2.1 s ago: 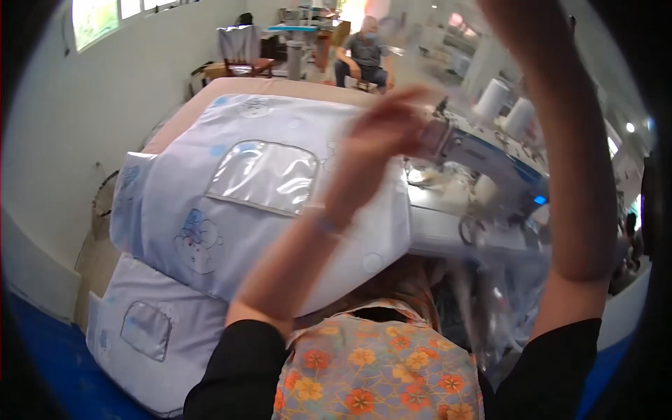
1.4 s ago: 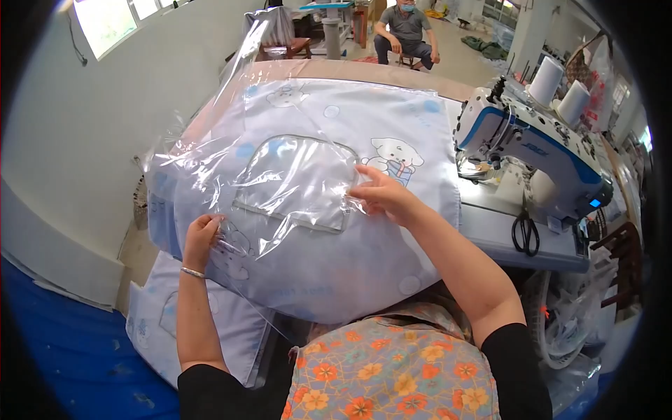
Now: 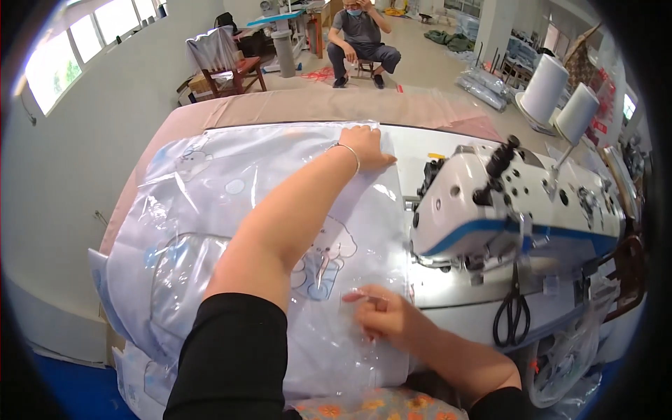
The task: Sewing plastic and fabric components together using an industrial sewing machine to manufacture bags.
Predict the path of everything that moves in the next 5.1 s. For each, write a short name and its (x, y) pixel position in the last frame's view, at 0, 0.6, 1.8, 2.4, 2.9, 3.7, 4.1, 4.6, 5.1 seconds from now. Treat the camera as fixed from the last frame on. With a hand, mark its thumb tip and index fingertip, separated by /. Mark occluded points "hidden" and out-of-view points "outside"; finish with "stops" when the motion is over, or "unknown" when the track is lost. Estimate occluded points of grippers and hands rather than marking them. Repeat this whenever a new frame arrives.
clear plastic sheet: (257, 247) (301, 235) (322, 243) (324, 239) (317, 226) (320, 243) (324, 242) (332, 253) (338, 249)
lavender cartoon-print fabric panel: (257, 257) (283, 234) (325, 203) (328, 198) (320, 202) (323, 205) (323, 201) (332, 206) (340, 202)
left hand: (394, 156)/(375, 141) (369, 133)/(359, 127) (381, 154)/(378, 153) (379, 153)/(381, 145) (370, 127)/(373, 119) (380, 154)/(382, 147) (393, 164)/(392, 157) (401, 172)/(404, 154) (400, 163)/(401, 151)
right hand: (359, 322)/(346, 303) (379, 295)/(369, 285) (407, 194)/(405, 187) (414, 194)/(413, 176) (363, 187)/(359, 171) (402, 207)/(399, 198) (407, 206)/(402, 196) (422, 214)/(411, 203) (429, 203)/(417, 192)

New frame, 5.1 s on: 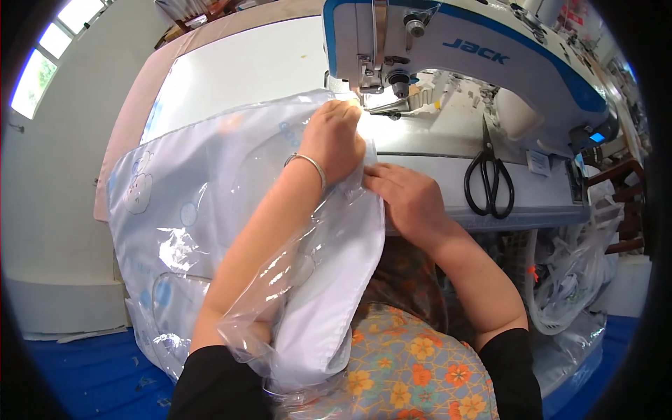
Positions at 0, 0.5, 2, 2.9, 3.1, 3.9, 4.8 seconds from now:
clear plastic sheet: (278, 247) (279, 246) (248, 190) (246, 196) (256, 193) (254, 179) (248, 186)
lavender cartoon-print fabric panel: (247, 231) (246, 229) (243, 200) (236, 185) (253, 181) (265, 188) (260, 195)
left hand: (355, 134)/(357, 117) (356, 144)/(356, 139) (355, 194)/(366, 151) (343, 173)/(358, 146) (345, 179)/(362, 154) (329, 192)/(342, 177) (333, 187)/(345, 177)
right hand: (384, 190)/(368, 179) (369, 274)/(353, 262) (375, 226)/(358, 204) (356, 230)/(343, 213) (357, 245)/(345, 225) (542, 256)/(543, 256) (574, 260)/(570, 257)

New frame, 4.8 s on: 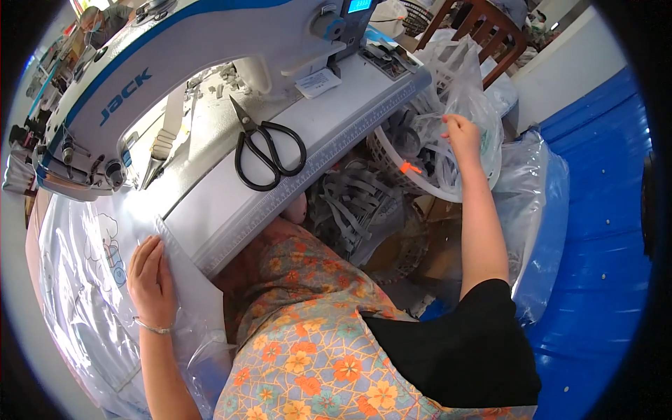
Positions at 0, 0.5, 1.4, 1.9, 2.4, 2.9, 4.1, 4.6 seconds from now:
clear plastic sheet: (110, 304) (110, 306) (106, 304) (114, 314) (124, 313) (127, 310) (131, 297) (115, 298)
lavender cartoon-print fabric panel: (121, 304) (118, 306) (114, 302) (113, 311) (117, 309) (122, 309) (117, 294) (108, 300)
grey strap handle: hidden (420, 140) (432, 98) (135, 219) hidden hidden (94, 212) (88, 231)
left hand: (158, 259)/(159, 245) (159, 259)/(160, 245) (159, 259)/(162, 248) (144, 237)/(150, 229) (142, 223)/(146, 218) (156, 220)/(155, 206) (126, 242)/(114, 226) (109, 237)/(96, 214)
right hand: (445, 120)/(440, 121) (413, 138)/(422, 136) (429, 87)/(424, 78) (165, 289)/(159, 287) (158, 253)/(142, 235) (164, 261)/(157, 258) (182, 219)/(164, 220) (139, 314)/(134, 298)

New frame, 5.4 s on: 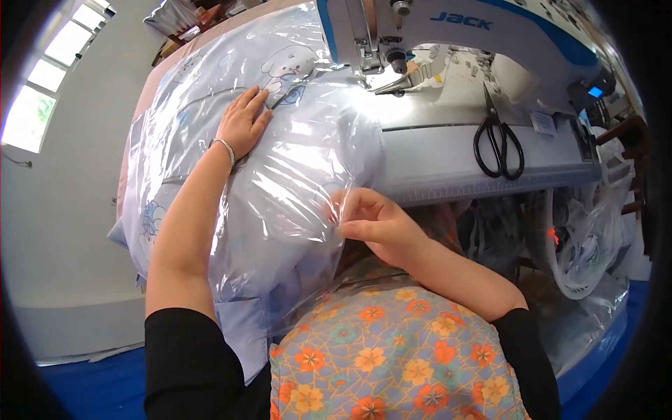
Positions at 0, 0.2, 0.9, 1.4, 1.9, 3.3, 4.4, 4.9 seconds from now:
clear plastic sheet: (268, 173) (267, 180) (241, 183) (234, 170) (249, 171) (252, 180) (254, 175) (261, 159)
lavender cartoon-print fabric panel: (252, 168) (252, 172) (236, 189) (228, 189) (249, 184) (246, 180) (248, 175) (256, 164)
left hand: (267, 114)/(263, 91) (264, 114)/(261, 92) (253, 241)/(240, 213) (175, 151)/(174, 128) (272, 247)/(281, 219) (326, 332)/(333, 288) (324, 144)/(339, 108) (349, 162)/(369, 122)
right hand: (340, 224)/(343, 216) (357, 280)/(356, 257) (340, 157)/(320, 144) (282, 220)/(265, 202) (357, 234)/(333, 216) (373, 237)/(364, 215) (374, 185)/(362, 168) (388, 217)/(371, 204)

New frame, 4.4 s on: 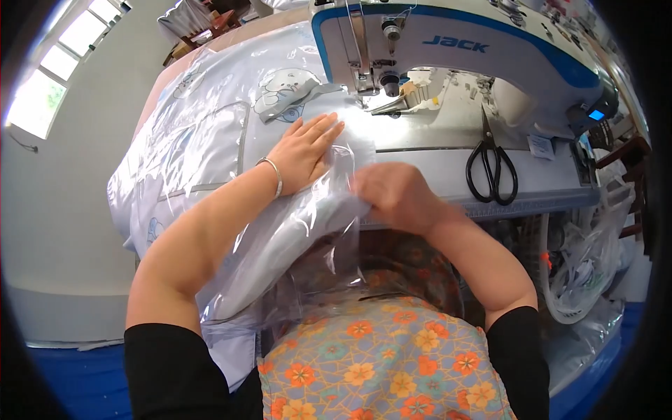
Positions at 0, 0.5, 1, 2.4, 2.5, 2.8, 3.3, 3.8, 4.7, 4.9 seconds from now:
clear plastic sheet: (252, 184) (260, 169) (258, 155) (272, 138) (276, 130) (260, 128) (274, 162) (259, 169) (252, 151) (254, 147)
lavender cartoon-print fabric panel: (247, 184) (255, 174) (258, 163) (276, 163) (279, 155) (268, 148) (273, 184) (258, 189) (257, 169) (259, 170)
left hand: (322, 159)/(339, 124) (344, 178)/(366, 140) (341, 152)/(371, 132) (228, 188)/(223, 152) (235, 175)/(231, 136) (235, 145)/(236, 117) (257, 138)/(252, 109) (338, 219)/(347, 205) (358, 201)/(365, 166) (356, 216)/(361, 172)
right hand: (365, 203)/(355, 185) (377, 234)/(360, 220) (384, 198)/(363, 183) (340, 258)/(329, 240) (332, 255)/(323, 237) (313, 260)/(303, 241) (324, 268)/(316, 257) (328, 267)/(324, 261) (333, 252)/(320, 246) (330, 273)/(335, 278)

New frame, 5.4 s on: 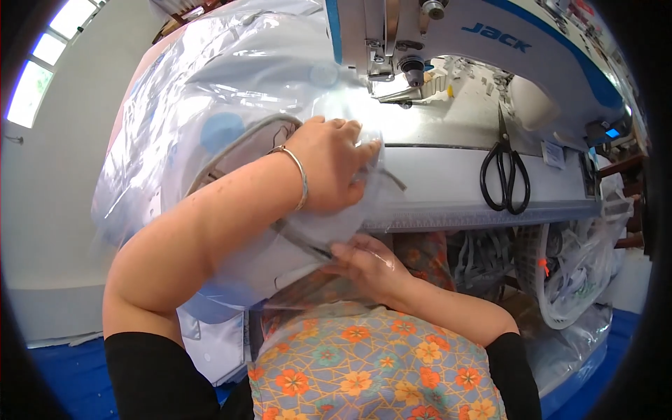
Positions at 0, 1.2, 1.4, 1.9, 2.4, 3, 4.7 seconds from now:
clear plastic sheet: (231, 126) (230, 126) (236, 123) (231, 107) (222, 100) (224, 98) (202, 103)
lavender cartoon-print fabric panel: (242, 157) (251, 175) (251, 171) (253, 171) (258, 178) (263, 178) (261, 196)
left hand: (356, 178)/(368, 142) (366, 186)/(374, 142) (359, 182)/(376, 138) (351, 148)/(374, 123) (352, 136)/(374, 115) (352, 134)/(374, 118) (375, 184)/(375, 143)
right hand: (334, 245)/(319, 249) (336, 290)/(335, 294) (336, 283)/(347, 305) (320, 237)/(301, 254) (364, 262)/(348, 252) (371, 256)/(368, 223) (394, 233)/(380, 216)

